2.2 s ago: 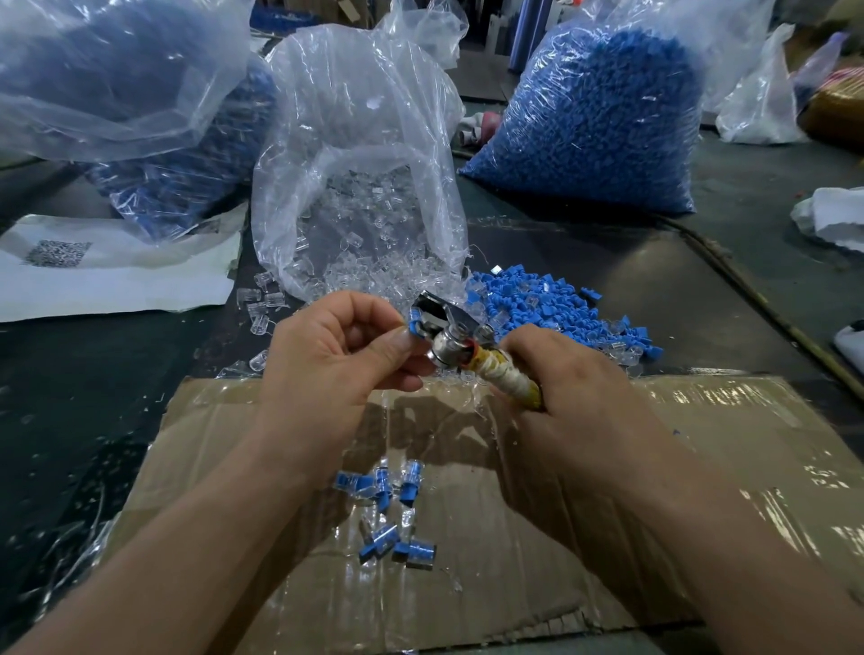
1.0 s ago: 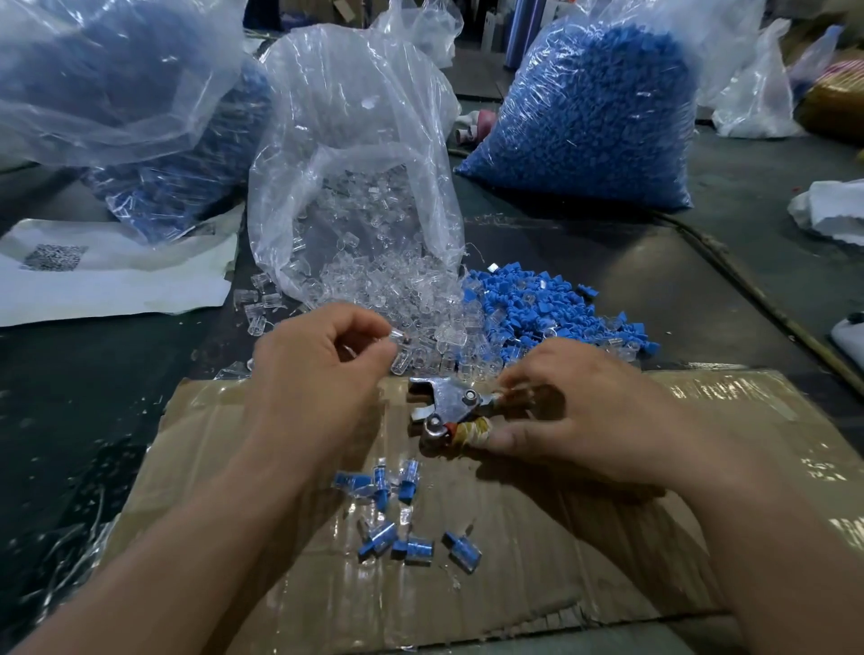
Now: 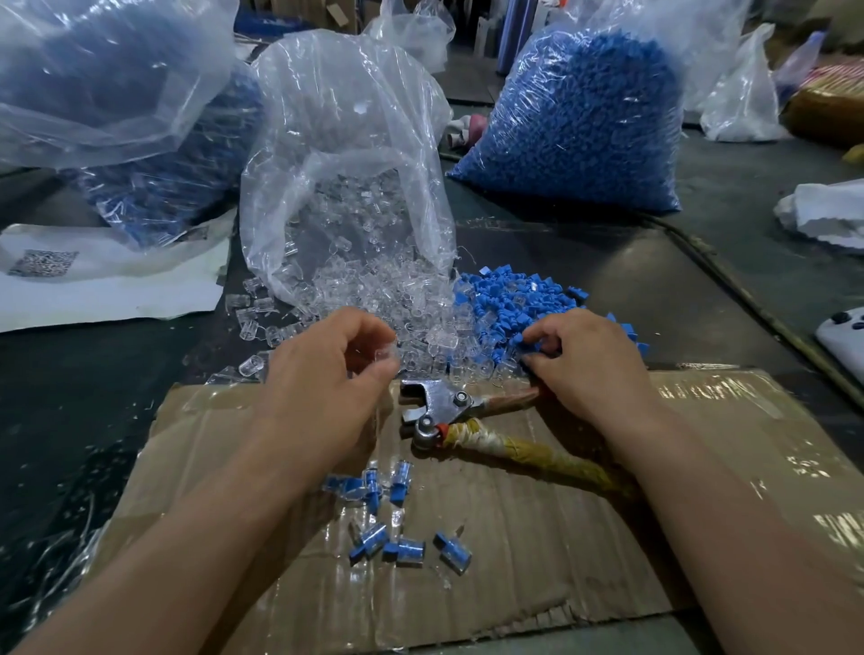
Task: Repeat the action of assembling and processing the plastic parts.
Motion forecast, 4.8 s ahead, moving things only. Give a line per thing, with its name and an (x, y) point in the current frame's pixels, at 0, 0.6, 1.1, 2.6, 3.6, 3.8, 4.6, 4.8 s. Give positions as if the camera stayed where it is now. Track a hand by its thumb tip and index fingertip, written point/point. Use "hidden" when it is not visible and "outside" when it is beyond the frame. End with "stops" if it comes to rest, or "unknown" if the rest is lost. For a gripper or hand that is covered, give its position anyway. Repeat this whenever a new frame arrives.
pliers with yellow-wrapped handle: (486, 427) (486, 427) (486, 427) (486, 427) (486, 427) (486, 427) (478, 399) (506, 342)
blue and clear plastic part: hidden hidden (473, 347) (433, 384) (441, 387) (434, 365) (405, 334) (400, 330)
left hand: (399, 355)/(405, 333) (412, 371)/(417, 329) (426, 383)/(425, 357) (455, 416)/(433, 377) (438, 405)/(443, 388) (427, 383)/(431, 372) (403, 353)/(406, 345) (398, 347)/(396, 339)
right hand: (519, 347)/(515, 330) (519, 345)/(514, 337) (471, 352)/(477, 340) (416, 406)/(412, 345) (425, 398)/(419, 357) (464, 416)/(454, 347) (501, 408)/(492, 395) (519, 372)/(518, 361)

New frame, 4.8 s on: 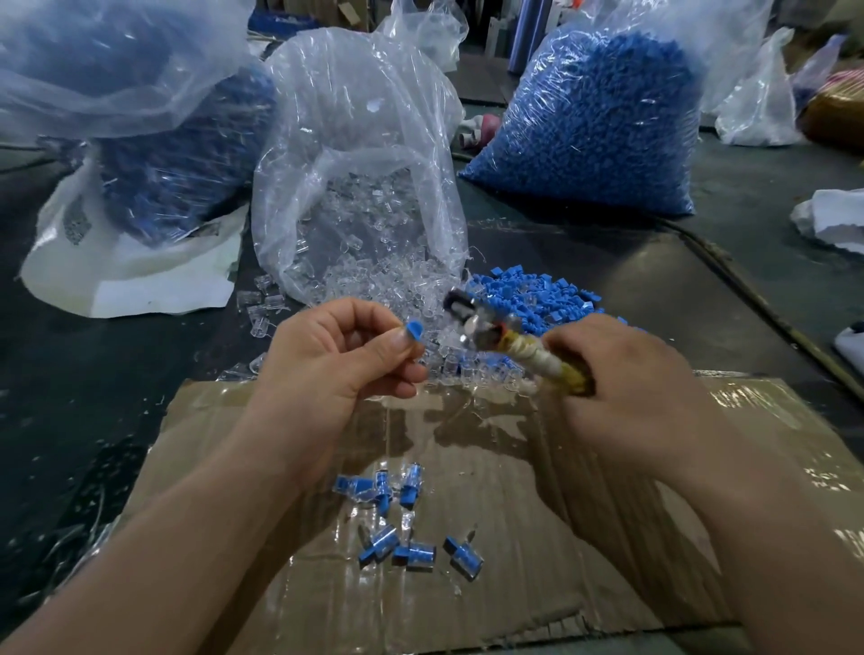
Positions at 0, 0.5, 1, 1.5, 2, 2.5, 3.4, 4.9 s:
pliers with yellow-wrapped handle: (520, 346) (490, 351) (486, 362) (486, 363) (505, 420) (493, 420) (474, 434) (474, 434)
blue and clear plastic part: (413, 331) (416, 328) (415, 325) (414, 326) (474, 402) (463, 515) stops
left hand: (411, 348)/(409, 340) (413, 343)/(418, 338) (412, 344)/(413, 335) (410, 345)/(407, 339) (466, 419)/(474, 399) (496, 418)/(480, 424) (405, 351)/(423, 335) (457, 398)/(457, 379)
right hand: (532, 376)/(531, 365) (496, 393)/(501, 365) (483, 399)/(505, 395) (480, 398)/(515, 400) (487, 455)/(510, 412) (491, 446)/(488, 384) (546, 353)/(540, 335) (443, 372)/(444, 366)

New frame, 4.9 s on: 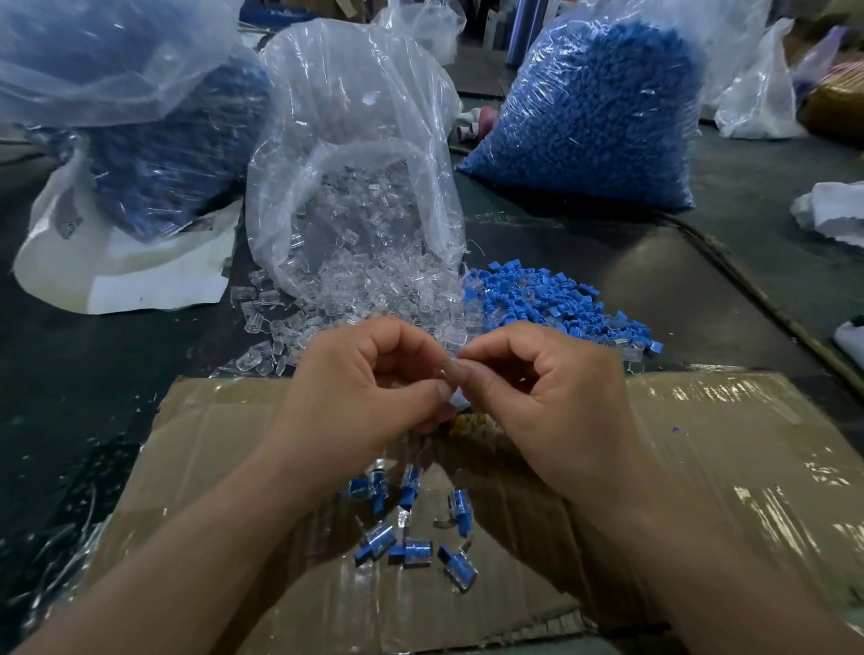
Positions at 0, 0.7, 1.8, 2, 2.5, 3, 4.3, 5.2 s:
pliers with yellow-wrapped handle: (473, 424) (473, 424) (473, 424) (473, 424) (473, 424) (473, 424) (492, 340) (476, 351)
blue and clear plastic part: (451, 371) (450, 374) (454, 387) (455, 389) (454, 390) (450, 377) (408, 323) (404, 322)
left hand: (454, 393)/(455, 374) (454, 398)/(448, 377) (455, 408)/(457, 389) (456, 411)/(455, 396) (451, 413)/(451, 398) (444, 396)/(445, 386) (404, 339)/(405, 331) (405, 341)/(404, 332)
right hand: (441, 367)/(442, 361) (430, 394)/(440, 323) (451, 400)/(439, 348) (447, 399)/(439, 361) (444, 397)/(441, 361) (473, 417)/(468, 330) (503, 376)/(508, 347) (489, 387)/(498, 378)

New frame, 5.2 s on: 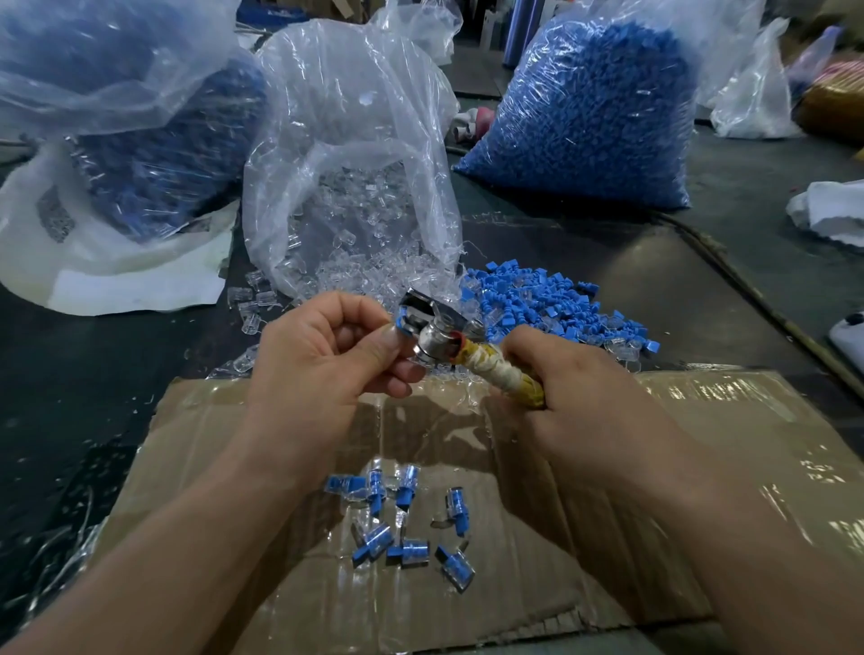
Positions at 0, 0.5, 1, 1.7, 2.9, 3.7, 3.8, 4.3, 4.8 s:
pliers with yellow-wrapped handle: (473, 351) (495, 374) (491, 424) (469, 431) stops
blue and clear plastic part: (401, 323) (440, 350) (489, 488) (491, 466) stops
blue and clear plastic part: hidden hidden hidden hidden (514, 335) (447, 365) stops
left hand: (402, 342)/(400, 333) (438, 371)/(440, 353) (522, 473)/(498, 467) (386, 359)/(389, 319) (420, 373)/(434, 361) (428, 374)/(439, 329) (429, 376)/(437, 357) (453, 388)/(450, 368) (449, 397)/(454, 370)
right hand: (486, 387)/(495, 378) (512, 407)/(508, 380) (486, 491)/(482, 387) (594, 295)/(600, 313) (507, 342)/(502, 319) (450, 377)/(446, 361) (443, 380)/(441, 368) (446, 377)/(443, 371) (436, 379)/(429, 345)

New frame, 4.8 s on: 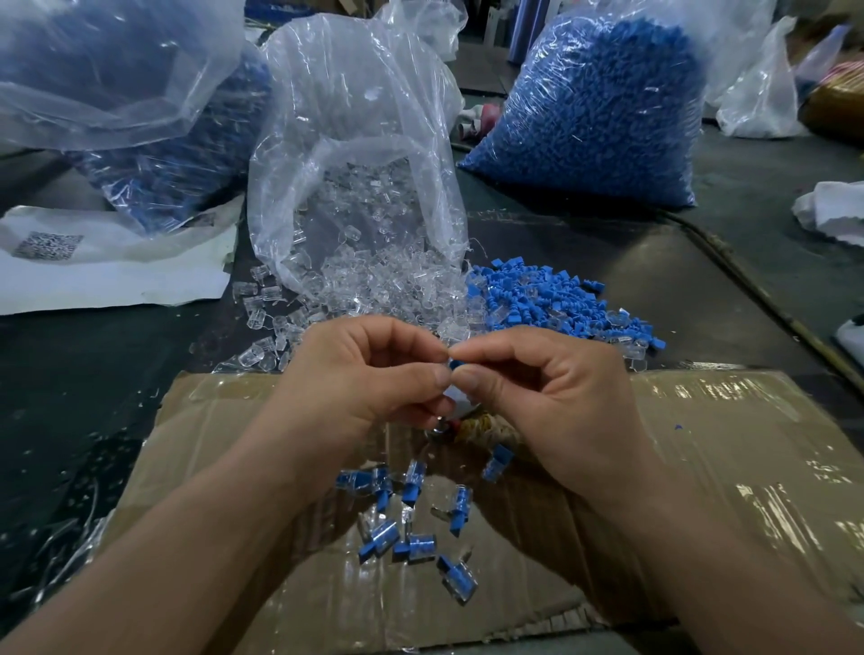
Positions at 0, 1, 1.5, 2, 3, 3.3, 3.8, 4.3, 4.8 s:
pliers with yellow-wrapped handle: (478, 427) (478, 427) (478, 427) (478, 427) (489, 399) (511, 347) (490, 339) (488, 341) (485, 348)
blue and clear plastic part: (454, 366) (458, 371) (456, 375) (455, 377) (421, 334) (413, 321) stops
left hand: (458, 393)/(462, 366) (451, 405)/(455, 381) (452, 398)/(455, 381) (450, 396)/(451, 384) (414, 352)/(411, 338) (407, 340)/(404, 330) (403, 323)/(403, 319) (410, 324)/(408, 321) (406, 329)/(406, 327)
right hand: (444, 374)/(438, 340) (450, 378)/(445, 344) (451, 379)/(442, 348) (454, 378)/(442, 347) (522, 406)/(505, 382) (542, 361)/(533, 347) (503, 377)/(491, 325) (507, 389)/(508, 364) (501, 382)/(517, 381)

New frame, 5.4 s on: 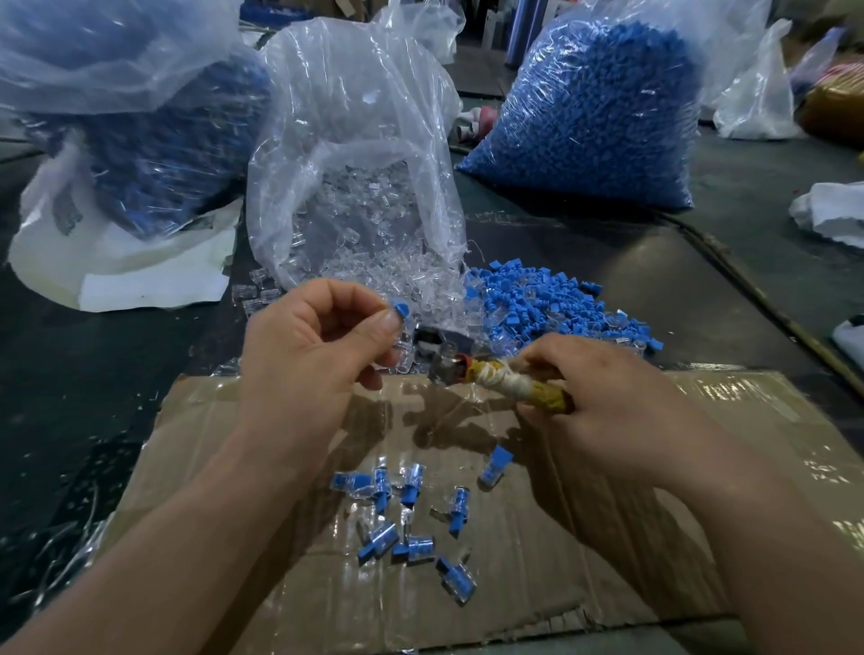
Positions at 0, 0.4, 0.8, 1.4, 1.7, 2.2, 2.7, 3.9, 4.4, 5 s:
pliers with yellow-wrapped handle: (491, 374) (505, 415) (489, 420) stops
blue and clear plastic part: (400, 312) (489, 489) (495, 538) stops
blue and clear plastic part: hidden hidden hidden hidden hidden hidden (522, 331) (448, 380) (444, 372) (454, 376)
left hand: (404, 324)/(398, 320) (495, 472)/(503, 464) (434, 362)/(434, 367) (397, 365)/(395, 357) (417, 356)/(408, 346) (426, 356)/(439, 325) (437, 376)/(448, 349) (459, 399)/(458, 374) (450, 391)/(443, 358) (442, 395)/(450, 377)
right hand: (509, 400)/(505, 376) (483, 475)/(488, 384) (519, 425)/(501, 378) (592, 292)/(599, 309) (540, 335)/(529, 331) (534, 344)/(524, 330) (515, 336)/(505, 329) (439, 382)/(454, 402) (440, 389)/(428, 333) (447, 384)/(445, 350)

